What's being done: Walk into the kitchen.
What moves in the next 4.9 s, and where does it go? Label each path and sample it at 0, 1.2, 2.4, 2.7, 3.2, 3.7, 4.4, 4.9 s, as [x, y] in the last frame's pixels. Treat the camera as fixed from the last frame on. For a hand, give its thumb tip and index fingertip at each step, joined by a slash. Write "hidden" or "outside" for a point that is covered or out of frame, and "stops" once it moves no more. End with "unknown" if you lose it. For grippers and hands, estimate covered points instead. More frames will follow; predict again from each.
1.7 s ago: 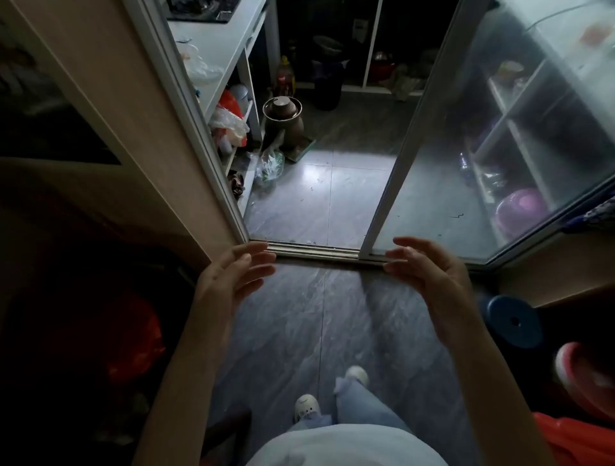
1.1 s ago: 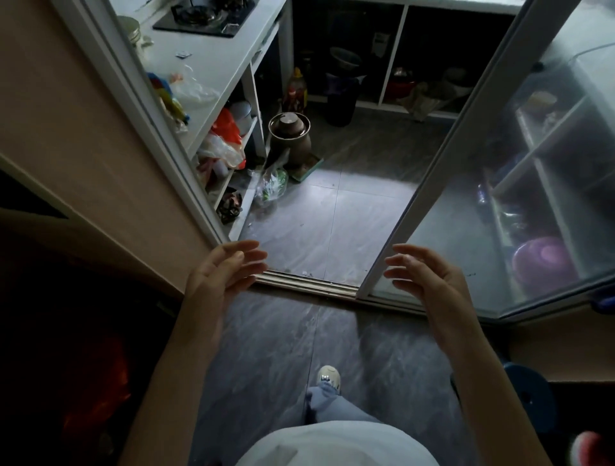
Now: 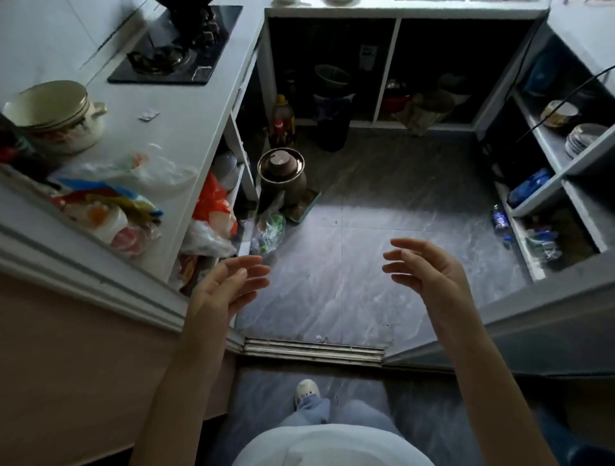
left hand: [246, 269]/[263, 261] [321, 54]/[334, 46] outside outside outside outside outside outside
right hand: [400, 251]/[389, 241] [403, 66]/[397, 59] outside outside outside outside outside outside

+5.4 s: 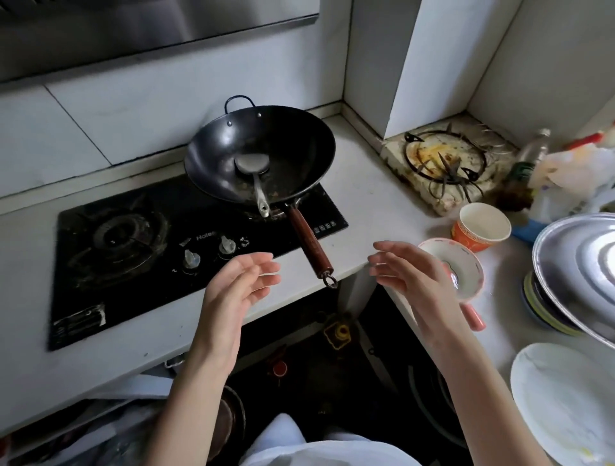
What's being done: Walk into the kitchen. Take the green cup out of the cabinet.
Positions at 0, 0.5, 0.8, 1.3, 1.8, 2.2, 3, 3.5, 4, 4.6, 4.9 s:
left hand: [257, 267]/[276, 257] [229, 214]/[246, 204] [193, 147]/[218, 135] outside unknown
right hand: [383, 253]/[371, 247] [349, 213]/[335, 206] [325, 147]/[309, 137] outside outside unknown

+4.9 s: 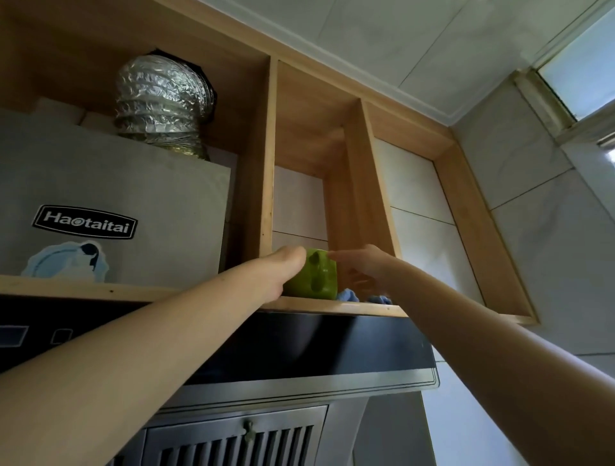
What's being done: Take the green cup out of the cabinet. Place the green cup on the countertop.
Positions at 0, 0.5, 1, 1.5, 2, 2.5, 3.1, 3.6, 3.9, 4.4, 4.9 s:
green ceramic cup: [310, 274] [314, 274] [311, 273] [326, 261] [354, 231] [360, 229] [441, 390] hidden hidden hidden hidden
left hand: [298, 252]/[299, 264] [315, 275]/[320, 268] [310, 264]/[299, 267] [331, 250]/[308, 243] [352, 216]/[323, 205] [355, 210]/[322, 208] [507, 413]/[378, 320] unknown
right hand: [329, 252]/[342, 264] [314, 277]/[329, 278] [308, 278]/[321, 277] [324, 258]/[342, 256] [349, 226]/[369, 230] [352, 233]/[386, 220] [424, 418]/[508, 318] unknown

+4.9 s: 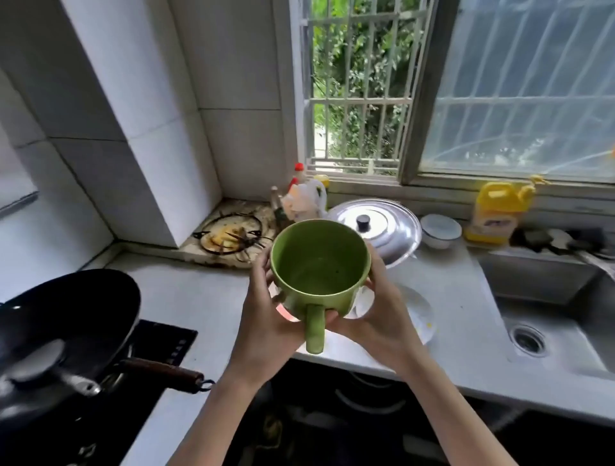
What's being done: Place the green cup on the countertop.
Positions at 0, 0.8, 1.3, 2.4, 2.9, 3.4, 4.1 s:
green ceramic cup: [319, 269] [565, 383] outside hidden hidden hidden hidden
left hand: [340, 322]/[289, 244] [591, 460]/[522, 341] outside unknown
right hand: [312, 316]/[342, 236] [553, 434]/[611, 364] outside unknown

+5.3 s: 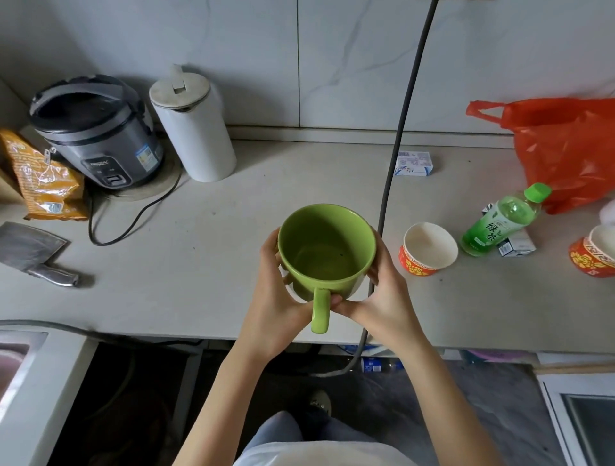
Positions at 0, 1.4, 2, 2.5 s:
green ceramic cup: [327, 252] [318, 208] [319, 217] [320, 218]
left hand: [341, 300]/[293, 228] [325, 233]/[297, 197] [324, 241]/[299, 207] [322, 244]/[298, 210]
right hand: [319, 299]/[352, 227] [309, 236]/[334, 195] [312, 244]/[339, 209] [312, 246]/[340, 213]

